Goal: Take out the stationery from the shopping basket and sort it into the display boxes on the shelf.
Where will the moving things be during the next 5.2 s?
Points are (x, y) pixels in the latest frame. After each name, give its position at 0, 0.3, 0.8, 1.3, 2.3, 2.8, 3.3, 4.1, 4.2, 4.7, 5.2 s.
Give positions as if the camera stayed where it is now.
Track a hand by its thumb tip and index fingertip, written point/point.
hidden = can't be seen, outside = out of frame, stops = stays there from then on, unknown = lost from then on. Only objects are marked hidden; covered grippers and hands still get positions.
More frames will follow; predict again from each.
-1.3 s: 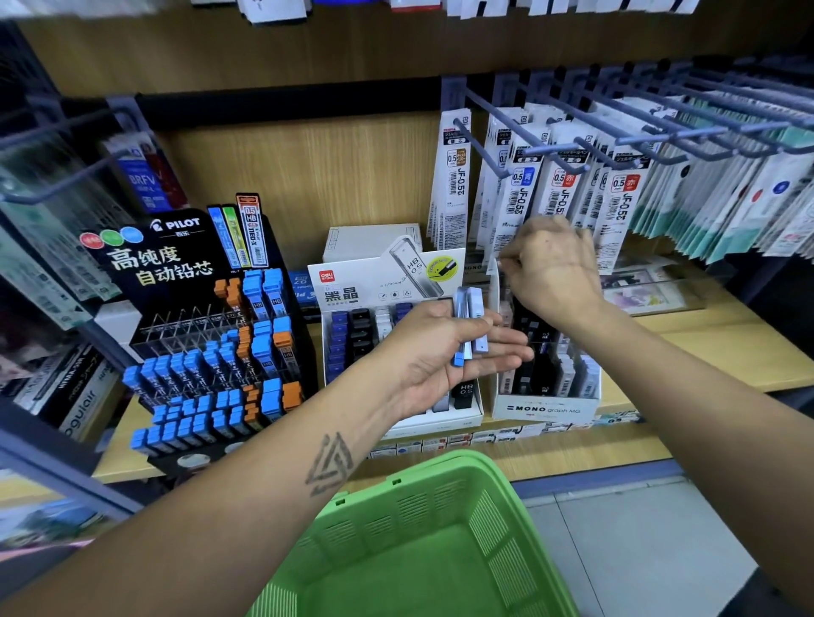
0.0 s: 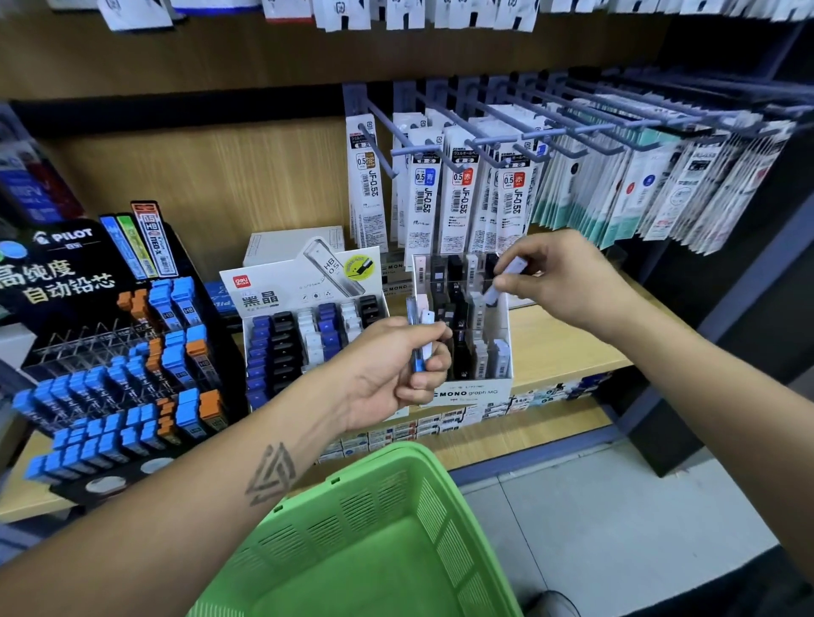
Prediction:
pale blue lead refill case: (505, 280) (505, 289) (494, 318) hidden hidden hidden hidden hidden hidden hidden hidden
pale blue lead refill case: (427, 335) (431, 345) (432, 350) (438, 354) (498, 311) hidden hidden hidden hidden hidden hidden
clear lead refill case with blue cap: (415, 336) (417, 341) (415, 343) (417, 341) (429, 344) (403, 330) (181, 286) (39, 404) (53, 402) (27, 412) hidden
left hand: (448, 333)/(451, 337) (449, 342)/(459, 347) (456, 349)/(476, 351) (453, 346)/(477, 348) (438, 346)/(455, 346) (406, 316)/(418, 322) (205, 298)/(207, 291) (14, 456)/(16, 450) (20, 459)/(26, 452) (32, 467)/(30, 446) (27, 473)/(34, 456)
right hand: (497, 280)/(503, 271) (509, 280)/(496, 264) (517, 309)/(511, 304) (440, 320)/(438, 321) (501, 292)/(504, 292) (414, 284)/(415, 291) (226, 309)/(222, 296) (43, 370)/(35, 369) (53, 370)/(48, 365) (30, 371)/(22, 370) outside

